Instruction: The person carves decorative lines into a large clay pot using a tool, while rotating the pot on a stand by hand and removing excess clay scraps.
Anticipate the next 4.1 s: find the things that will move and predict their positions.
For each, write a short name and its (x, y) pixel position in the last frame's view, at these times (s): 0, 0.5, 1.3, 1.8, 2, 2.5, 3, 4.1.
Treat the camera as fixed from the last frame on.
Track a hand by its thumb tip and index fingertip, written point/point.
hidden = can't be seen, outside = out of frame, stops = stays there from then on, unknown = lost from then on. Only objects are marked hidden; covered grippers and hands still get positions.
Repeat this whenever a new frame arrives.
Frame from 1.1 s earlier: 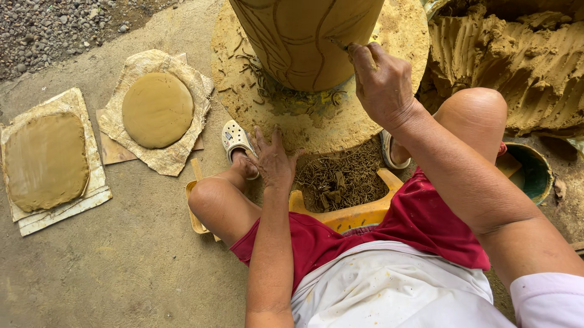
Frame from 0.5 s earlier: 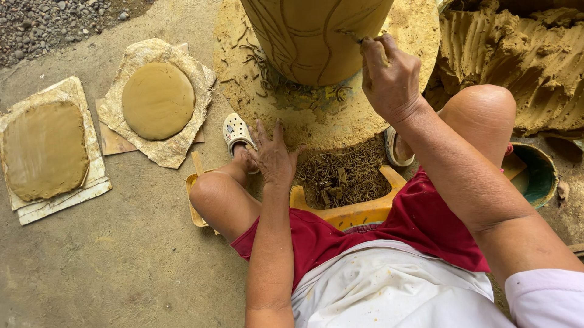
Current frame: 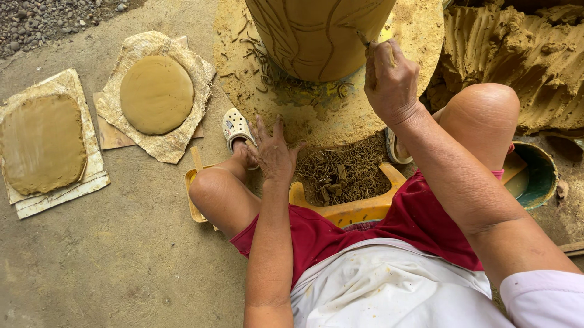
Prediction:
clay-covered carving tool: (366, 42) (367, 53) (350, 50) (353, 50) (359, 52) (384, 62) (447, 65) (413, 33)
right hand: (373, 51)/(375, 49) (373, 60)/(377, 65) (353, 55)/(355, 53) (357, 57)/(361, 54) (362, 62)/(368, 59) (388, 62)/(388, 61) (387, 49)/(379, 41) (355, 36)/(359, 26)

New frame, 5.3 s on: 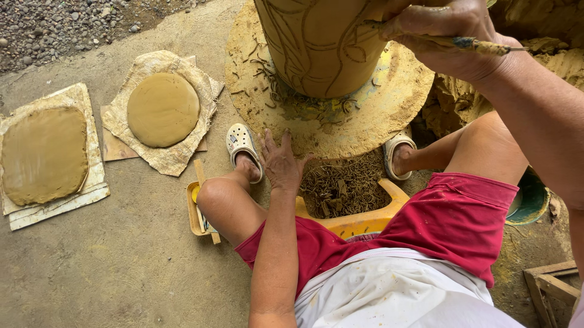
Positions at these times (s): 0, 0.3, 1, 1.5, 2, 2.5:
clay-covered carving tool: (447, 40) (463, 36) (435, 68) (439, 58) (479, 33) (556, 19)
right hand: (380, 35)/(394, 35) (398, 29)/(405, 30) (380, 58)/(390, 56) (382, 52)/(393, 48) (414, 25)/(419, 28) (436, 32)/(439, 40)

